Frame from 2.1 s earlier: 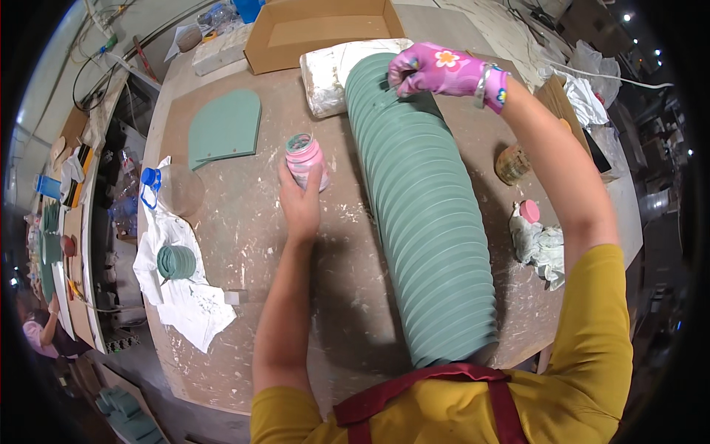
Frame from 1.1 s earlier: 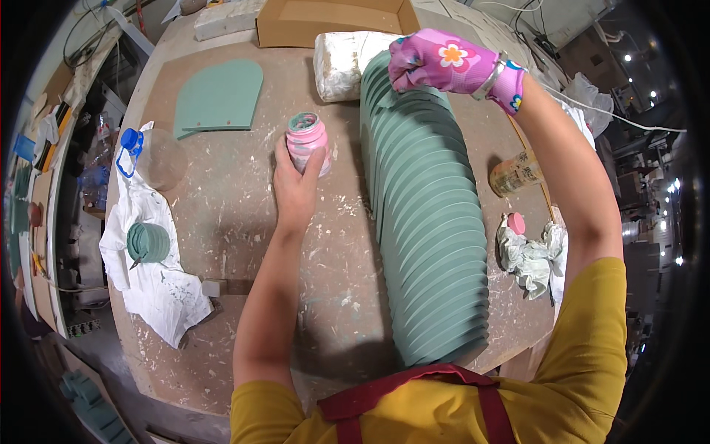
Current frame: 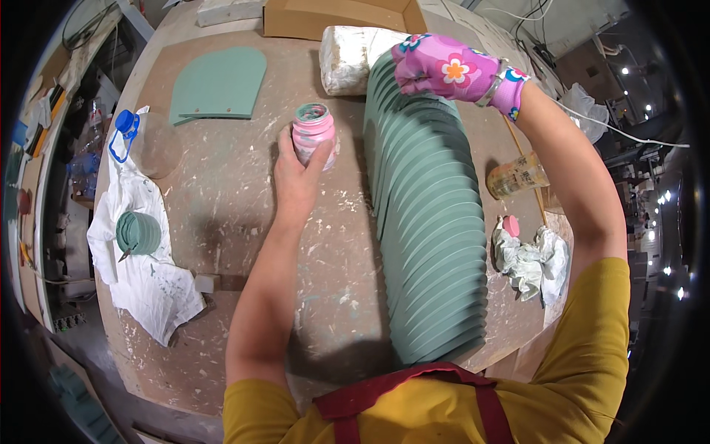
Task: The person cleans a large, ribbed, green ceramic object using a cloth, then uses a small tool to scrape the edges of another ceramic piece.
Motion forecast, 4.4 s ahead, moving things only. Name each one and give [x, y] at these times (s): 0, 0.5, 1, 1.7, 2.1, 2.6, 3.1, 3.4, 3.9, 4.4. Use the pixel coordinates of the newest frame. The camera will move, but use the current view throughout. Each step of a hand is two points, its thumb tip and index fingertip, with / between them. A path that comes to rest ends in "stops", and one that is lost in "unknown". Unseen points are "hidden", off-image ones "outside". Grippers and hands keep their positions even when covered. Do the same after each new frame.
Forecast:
small green-coated scraper tool: hidden hidden hidden hidden [401, 76] [395, 80] [444, 61] [418, 54] [408, 52] [420, 46]
right hand: [406, 90]/[411, 82] [420, 76]/[425, 68] [386, 107]/[390, 97] [395, 88]/[399, 80] [423, 76]/[413, 73] [411, 78]/[407, 71] [455, 63]/[458, 67] [429, 54]/[429, 54] [418, 56]/[418, 54] [432, 54]/[432, 50]

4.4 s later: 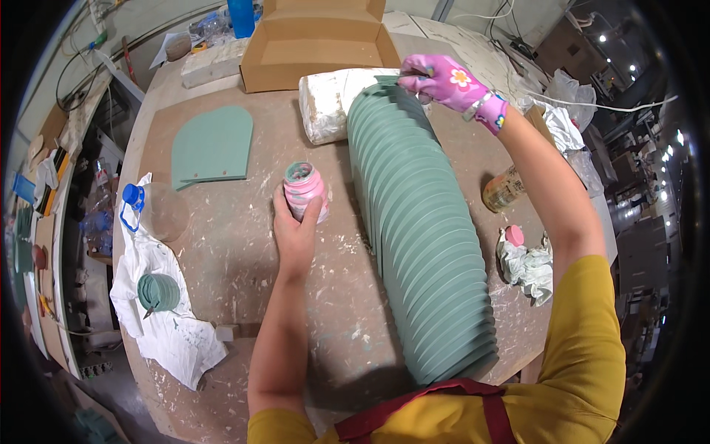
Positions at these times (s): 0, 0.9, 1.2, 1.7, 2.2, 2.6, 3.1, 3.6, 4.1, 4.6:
small green-coated scraper tool: [390, 79] [382, 94] [380, 97] [381, 95] [385, 92] [413, 86] [395, 89] [378, 89] [378, 89] [384, 91]
right hand: [404, 85]/[404, 80] [392, 93]/[387, 89] [389, 99]/[385, 90] [391, 96]/[389, 89] [393, 94]/[398, 91] [424, 85]/[424, 79] [407, 85]/[403, 87] [389, 91]/[388, 86] [388, 87]/[387, 82] [389, 90]/[392, 87]

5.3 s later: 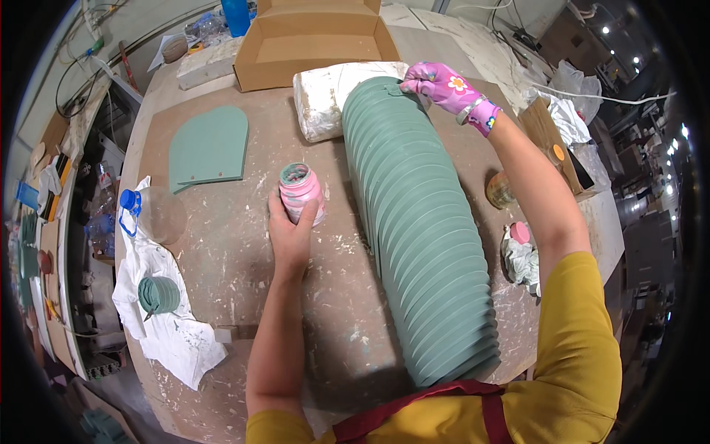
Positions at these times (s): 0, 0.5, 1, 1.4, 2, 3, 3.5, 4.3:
small green-coated scraper tool: [396, 88] [410, 80] [408, 99] [412, 101] [409, 84] [416, 93] [409, 104] [415, 108]
right hand: [402, 82]/[406, 86] [418, 77]/[424, 81] [415, 96]/[422, 102] [418, 97]/[427, 106] [419, 79]/[427, 85] [421, 86]/[427, 95] [415, 99]/[423, 99] [427, 104]/[427, 105]

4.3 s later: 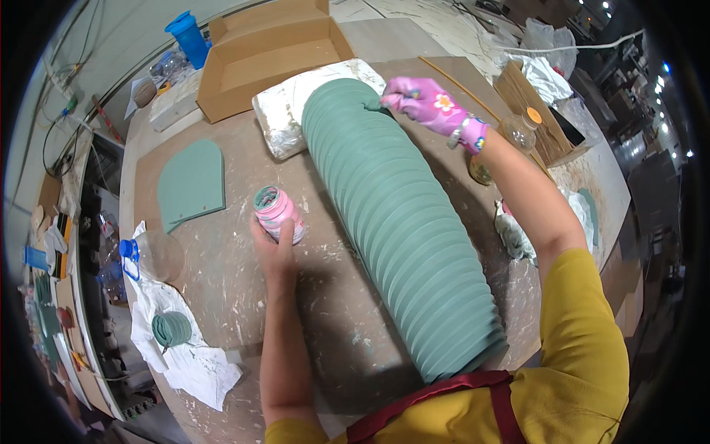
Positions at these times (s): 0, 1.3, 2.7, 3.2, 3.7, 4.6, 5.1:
small green-coated scraper tool: [375, 104] [373, 93] [351, 91] [370, 99] [387, 108] [369, 103] [361, 104]
right hand: [385, 97]/[388, 98] [380, 87]/[384, 88] [356, 87]/[365, 85] [381, 93]/[388, 91] [398, 105]/[412, 111] [385, 94]/[383, 93] [369, 107]/[375, 104]

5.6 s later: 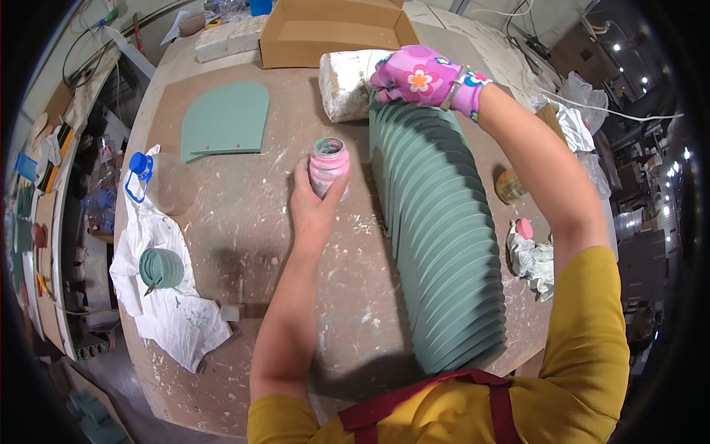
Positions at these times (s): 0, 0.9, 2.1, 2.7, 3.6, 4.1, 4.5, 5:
pink open jar: [330, 166] [308, 177] [384, 293] [440, 218] [434, 223] stops
small green-coated scraper tool: [372, 91] [540, 267] [484, 170] [436, 133] [437, 116] [422, 114] [434, 126] [435, 130]
left hand: [344, 173]/[313, 154] [323, 181]/[296, 160] [394, 307]/[352, 277] [450, 227]/[421, 193] [444, 234]/[414, 199] stops
right hand: [382, 95]/[385, 85] [544, 279]/[541, 270] [491, 176]/[482, 183] [446, 132]/[436, 136] [447, 120]/[437, 124] [433, 120]/[425, 128] [443, 132]/[437, 129] [444, 131]/[427, 137]

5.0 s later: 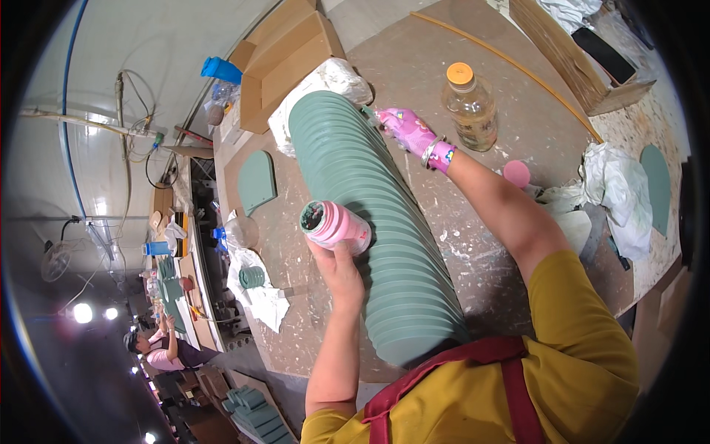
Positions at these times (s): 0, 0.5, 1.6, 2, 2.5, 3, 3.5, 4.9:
pink open jar: [335, 226] [332, 229] [338, 229] [336, 230] [338, 231] [339, 229] [338, 232] [544, 290]
small green-coated scraper tool: [372, 115] [368, 117] [357, 110] [364, 109] [347, 105] [341, 97] [343, 101] hidden
left hand: [337, 235]/[317, 214] [334, 239]/[314, 219] [342, 239]/[317, 217] [343, 238]/[319, 217] [345, 240]/[321, 218] [345, 237]/[320, 217] [345, 242]/[320, 219] [541, 306]/[532, 253]
right hand: [374, 114]/[374, 123] [374, 113]/[376, 122] [366, 108]/[366, 111] [370, 109]/[374, 112] [355, 104]/[359, 104] [349, 95]/[353, 98] [353, 96]/[356, 98] [538, 311]/[555, 259]

